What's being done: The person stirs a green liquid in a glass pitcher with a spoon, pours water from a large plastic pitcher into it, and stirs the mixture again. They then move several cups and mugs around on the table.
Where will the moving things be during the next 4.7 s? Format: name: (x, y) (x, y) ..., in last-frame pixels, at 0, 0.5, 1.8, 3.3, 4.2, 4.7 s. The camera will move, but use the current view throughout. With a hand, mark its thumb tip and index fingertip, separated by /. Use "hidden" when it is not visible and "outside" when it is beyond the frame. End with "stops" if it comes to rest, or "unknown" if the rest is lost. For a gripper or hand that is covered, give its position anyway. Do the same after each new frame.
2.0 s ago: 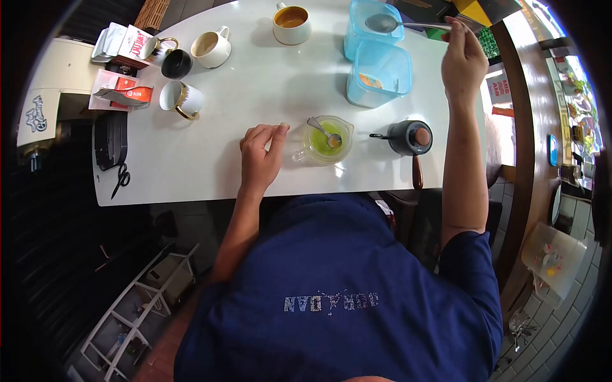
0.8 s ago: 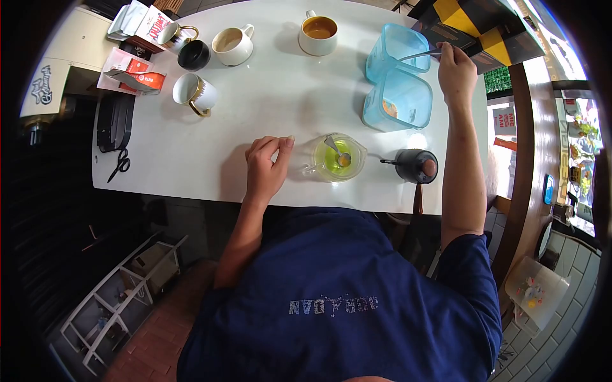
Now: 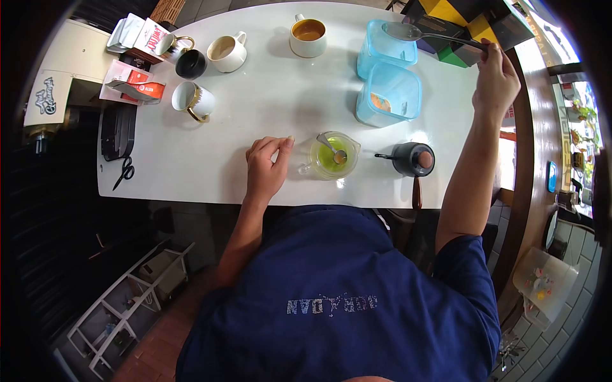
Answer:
large metal spoon: (432, 35) (417, 131) (404, 49) (450, 74) (442, 114) (405, 115)
left hand: (291, 139)/(289, 142) (296, 142)/(293, 148) (285, 142)/(286, 145) (290, 141)/(290, 145) (293, 141)/(293, 145) (318, 143)/(313, 136)
right hand: (493, 45)/(481, 39) (491, 150)/(477, 135) (424, 28)/(422, 27) (525, 107)/(511, 93) (492, 150)/(487, 134) (421, 111)/(420, 106)

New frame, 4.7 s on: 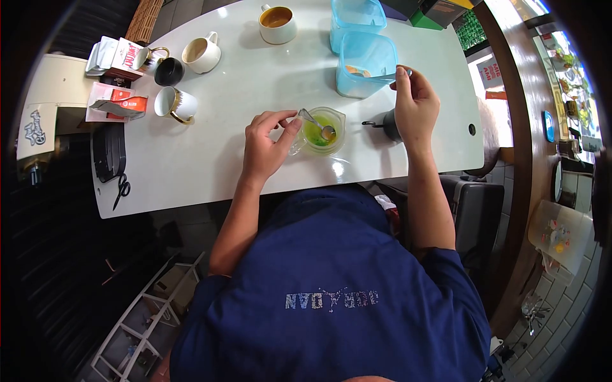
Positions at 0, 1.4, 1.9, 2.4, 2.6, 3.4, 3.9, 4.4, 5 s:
black gooseneck kettle: (391, 125) (401, 112) (395, 111) (396, 111) (395, 111) (395, 110) (395, 110) (397, 110) (400, 111)
right hand: (399, 69)/(398, 66) (416, 143)/(402, 152) (407, 139)/(396, 148) stops

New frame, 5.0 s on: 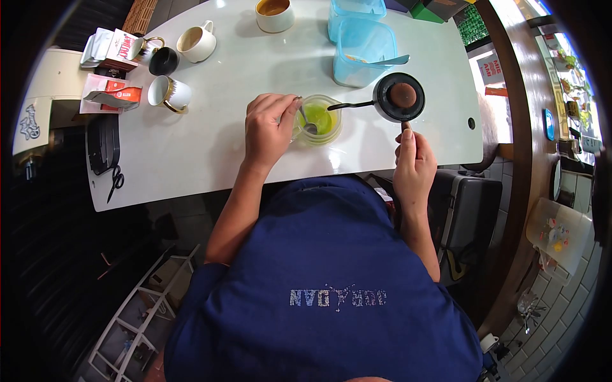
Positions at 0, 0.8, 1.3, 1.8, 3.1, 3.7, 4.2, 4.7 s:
small metal spoon: (303, 115) (302, 111) (312, 113) (312, 117) (311, 109) (313, 112) stops
left hand: (299, 100)/(295, 95) (298, 100)/(294, 96) (300, 102)/(295, 100) (303, 106)/(292, 115) (307, 102)/(298, 108) (304, 105)/(298, 111) (311, 106)/(302, 111) (315, 106)/(307, 111)

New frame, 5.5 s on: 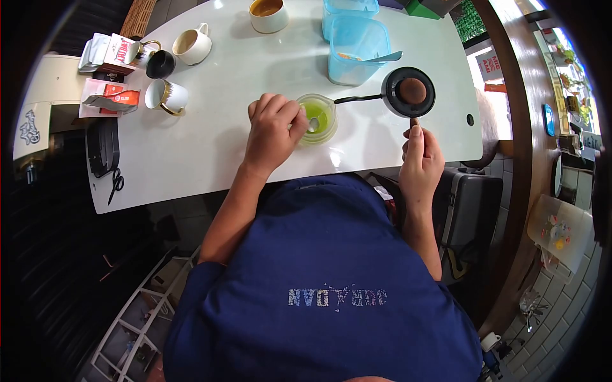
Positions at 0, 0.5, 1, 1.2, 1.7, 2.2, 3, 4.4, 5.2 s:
small metal spoon: (308, 121) (311, 120) (311, 114) (306, 121) (310, 115) (305, 114) (304, 114) (325, 118) (314, 115)
black gooseneck kettle: (407, 93) (415, 95) (414, 96) (413, 97) (411, 97) (399, 111) (393, 113) (387, 111) (387, 111)
left hand: (304, 111)/(297, 113) (305, 109)/(297, 115) (305, 103)/(298, 111) (300, 107)/(292, 113) (303, 103)/(294, 112) (299, 102)/(288, 112) (296, 107)/(285, 114) (278, 132)/(274, 129) (287, 134)/(283, 133)

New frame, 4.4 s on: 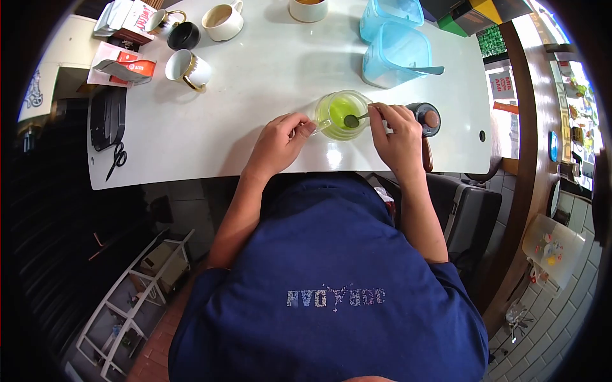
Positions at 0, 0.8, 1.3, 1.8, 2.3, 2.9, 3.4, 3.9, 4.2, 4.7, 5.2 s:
small metal spoon: (364, 117) (352, 112) (353, 108) (354, 104) (358, 107) (356, 105) (352, 114) (355, 103) (352, 114) (355, 103) (354, 112)
left hand: (314, 122)/(306, 119) (321, 126)/(313, 124) (321, 126)/(313, 124) (321, 127)/(313, 125) (323, 125)/(320, 124) (326, 128)/(322, 133) (330, 129)/(316, 136) stops
right hand: (374, 110)/(375, 107) (363, 105)/(363, 101) unknown

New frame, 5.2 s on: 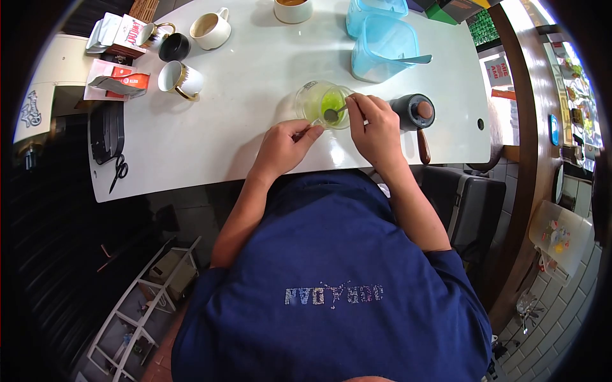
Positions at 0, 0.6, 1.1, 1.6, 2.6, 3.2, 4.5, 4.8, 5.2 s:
small metal spoon: (342, 109) (340, 115) (341, 102) (346, 117) (468, 162) (460, 146) (454, 143) (472, 162) hidden
small glass pitcher: (324, 105) (325, 105) (323, 105) (313, 105) (333, 119) (381, 141) (409, 148) (436, 166) (505, 204)
left hand: (320, 126)/(305, 138) (321, 127)/(307, 137) (313, 123)/(303, 134) (286, 117)/(283, 134) (302, 123)/(289, 142) (346, 148)/(336, 164) (379, 147)/(362, 161) (410, 160)/(390, 171) (496, 197)/(482, 205)
right hand: (350, 103)/(351, 98) (351, 107)/(352, 105) (349, 106)/(349, 99) (371, 129)/(372, 122) (464, 180)/(460, 168) (449, 151)/(445, 146) (440, 149)/(446, 145) (478, 178)/(482, 176) (552, 276)/(551, 281)

